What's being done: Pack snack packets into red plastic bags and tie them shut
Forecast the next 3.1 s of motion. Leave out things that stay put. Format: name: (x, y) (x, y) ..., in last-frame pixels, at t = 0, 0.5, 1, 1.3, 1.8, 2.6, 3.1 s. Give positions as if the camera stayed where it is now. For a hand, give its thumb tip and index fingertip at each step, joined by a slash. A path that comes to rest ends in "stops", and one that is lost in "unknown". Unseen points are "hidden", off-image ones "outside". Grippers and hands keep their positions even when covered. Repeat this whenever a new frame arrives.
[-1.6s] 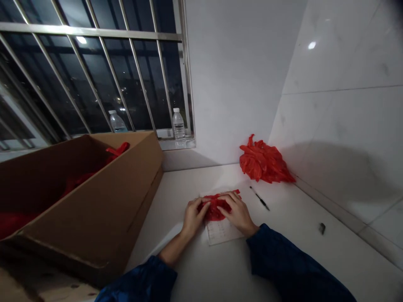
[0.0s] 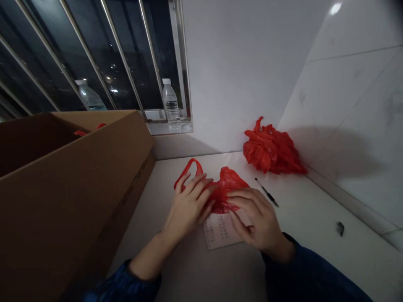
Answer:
red plastic bag: (222, 191) (217, 199) (223, 201) (225, 203) (225, 205) (225, 202) (228, 203)
left hand: (209, 200)/(215, 192) (208, 216)/(201, 218) (211, 205)/(212, 207) (211, 218)/(207, 194) (210, 218)/(209, 203) (203, 206)/(206, 193) (206, 206)/(208, 195)
right hand: (233, 208)/(226, 198) (226, 207)/(231, 188) (227, 206)/(224, 200) (231, 216)/(227, 197) (232, 208)/(225, 196) (234, 193)/(228, 192) (216, 212)/(215, 204)

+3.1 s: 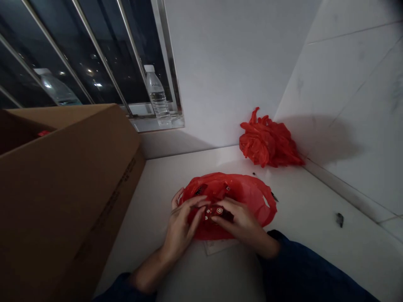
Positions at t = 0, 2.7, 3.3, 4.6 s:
dark red and gold snack packet: (215, 212) (215, 235) stops
left hand: (203, 209)/(204, 197) (204, 212)/(206, 195) (199, 205)/(198, 212) (197, 206)/(204, 204)

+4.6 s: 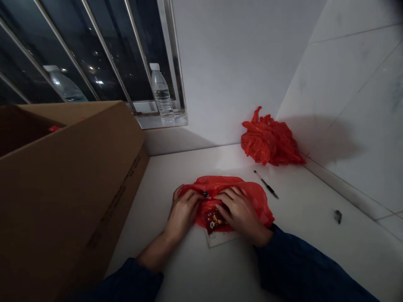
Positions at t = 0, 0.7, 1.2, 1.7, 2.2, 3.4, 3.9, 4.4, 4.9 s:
red plastic bag: (227, 201) (227, 201) (226, 202) (226, 202) (226, 202) (226, 202) (223, 204) (222, 200) (234, 191)
red snack packet with black character: (207, 195) (209, 208) (210, 205) (214, 197) (219, 201) (217, 196) (217, 196) (215, 200) hidden
left hand: (200, 200)/(206, 199) (199, 203)/(209, 197) (201, 199)/(208, 198) (213, 208)/(209, 191) (218, 217)/(214, 193) (184, 191)/(185, 182) (192, 218)/(189, 221) (157, 188)/(159, 182) (135, 148)/(133, 135)
right hand: (219, 203)/(216, 198) (216, 209)/(213, 209) (219, 207)/(214, 211) (228, 195)/(225, 191) (228, 190)/(231, 200) (250, 208)/(244, 206) (264, 211)/(266, 201) (281, 177)/(276, 163) (295, 134)/(284, 151)

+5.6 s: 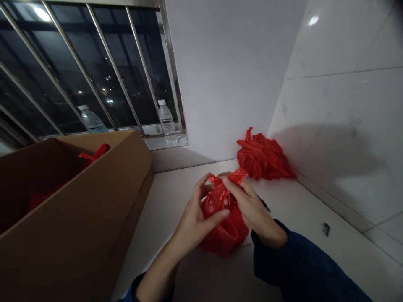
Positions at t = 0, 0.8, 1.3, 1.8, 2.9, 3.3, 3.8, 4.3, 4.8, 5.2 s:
red plastic bag: (222, 222) (210, 234) (203, 236) (202, 217) (203, 215) (207, 225) stops
left hand: (223, 206)/(210, 176) (204, 195)/(213, 186) (194, 192)/(196, 191) (178, 184)/(181, 181) (206, 195)/(204, 201) (204, 213)/(203, 199) (206, 215)/(204, 202) stops
right hand: (224, 179)/(217, 182) (224, 195)/(219, 201) (227, 203)/(226, 204) (235, 215)/(236, 210) (206, 213)/(204, 205) (202, 240)/(203, 209) stops

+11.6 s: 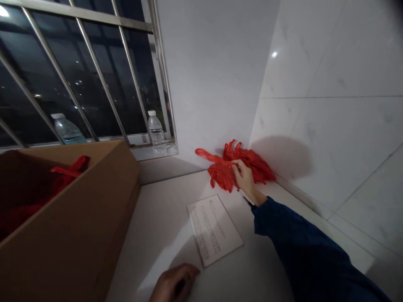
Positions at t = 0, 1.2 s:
red plastic bag: (220, 166) (208, 222)
right hand: (234, 166)/(230, 164) (233, 214)/(233, 216)

